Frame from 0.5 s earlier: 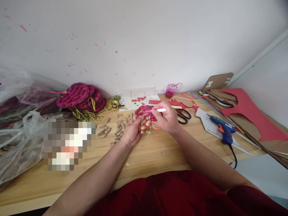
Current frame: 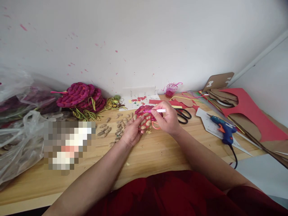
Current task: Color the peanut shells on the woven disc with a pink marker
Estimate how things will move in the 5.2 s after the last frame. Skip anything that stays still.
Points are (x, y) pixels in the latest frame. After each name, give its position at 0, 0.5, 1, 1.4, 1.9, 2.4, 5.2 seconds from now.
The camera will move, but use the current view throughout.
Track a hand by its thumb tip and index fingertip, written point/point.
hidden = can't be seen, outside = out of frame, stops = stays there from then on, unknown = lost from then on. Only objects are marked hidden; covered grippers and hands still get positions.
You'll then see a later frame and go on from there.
left hand: (147, 115)/(143, 117) (148, 116)/(144, 116) (148, 115)/(144, 116) (147, 115)/(143, 116) (147, 115)/(144, 117) (149, 116)/(144, 118) (151, 119)/(148, 117)

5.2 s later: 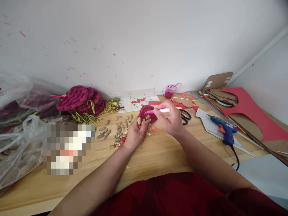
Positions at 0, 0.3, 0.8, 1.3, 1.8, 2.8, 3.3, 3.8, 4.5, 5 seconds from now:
pink and white marker: (158, 111) (158, 111) (159, 111) (159, 110) (159, 111) (159, 111) (185, 82) (173, 85) (176, 84) (182, 81)
right hand: (155, 110)/(157, 112) (155, 110)/(158, 112) (156, 110)/(158, 111) (155, 110)/(158, 112) (155, 111)/(157, 113) (156, 110)/(158, 111) (182, 79)/(183, 82) (169, 85)/(171, 86) (170, 85)/(173, 86) (179, 80)/(182, 82)

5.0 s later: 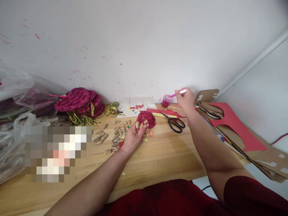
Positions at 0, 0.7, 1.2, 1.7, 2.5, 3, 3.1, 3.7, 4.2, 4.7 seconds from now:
pink and white marker: (178, 93) (161, 120) (161, 119) (162, 119) (162, 121) (162, 121) (160, 123) (162, 120) (163, 119) (163, 118)
left hand: (147, 124)/(146, 124) (148, 126)/(146, 129) (149, 126)/(148, 126) (149, 126)/(148, 127) (149, 128)/(149, 127) (150, 127)/(148, 129) (149, 127)/(147, 130) (148, 127)/(147, 130) (148, 127)/(148, 128) (150, 126)/(149, 126)
right hand: (175, 91)/(178, 94) (158, 118)/(159, 120) (158, 119)/(159, 120) (158, 118)/(159, 120) (158, 119)/(160, 121) (158, 119)/(160, 121) (156, 121)/(158, 124) (158, 119)/(159, 120) (161, 116)/(162, 118) (161, 116)/(162, 118)

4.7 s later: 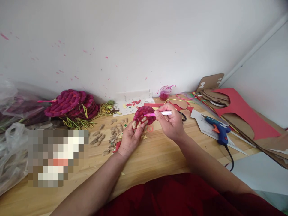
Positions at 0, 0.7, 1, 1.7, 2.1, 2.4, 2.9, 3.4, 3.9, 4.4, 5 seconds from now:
pink and white marker: (159, 113) (158, 115) (155, 118) (157, 114) stops
right hand: (156, 112)/(158, 114) (155, 113)/(156, 115) (151, 116)/(153, 118) (155, 112)/(156, 114) (154, 113)/(156, 115) (154, 113)/(155, 115) (155, 113)/(157, 115) stops

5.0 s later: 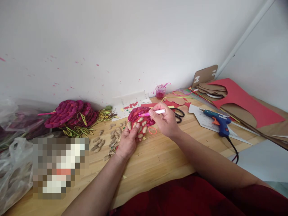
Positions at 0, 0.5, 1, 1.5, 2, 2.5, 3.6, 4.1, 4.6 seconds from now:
right hand: (150, 111)/(152, 113) (149, 112)/(152, 114) (148, 113)/(151, 115) (148, 114)/(150, 116) (148, 113)/(151, 115) (148, 113)/(151, 116) (149, 114)/(152, 115) (147, 116)/(150, 119) (147, 115)/(150, 117)

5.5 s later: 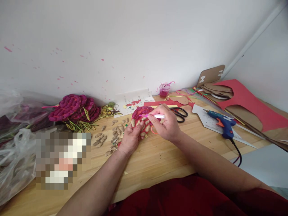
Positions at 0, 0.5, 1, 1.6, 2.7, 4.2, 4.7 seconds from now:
pink and white marker: (153, 116) (153, 117) (154, 115) (155, 115) (155, 115) (158, 111) (156, 113)
left hand: (147, 121)/(142, 124) (147, 121)/(143, 124) (147, 122)/(145, 123) (146, 121)/(144, 121) (150, 127)/(144, 125) (147, 122)/(142, 130) (146, 121)/(141, 128)
right hand: (149, 115)/(151, 118) (148, 117)/(150, 119) (150, 114)/(152, 117) (151, 113)/(155, 115) (151, 113)/(155, 116) (153, 110)/(156, 112) (153, 110)/(156, 112)

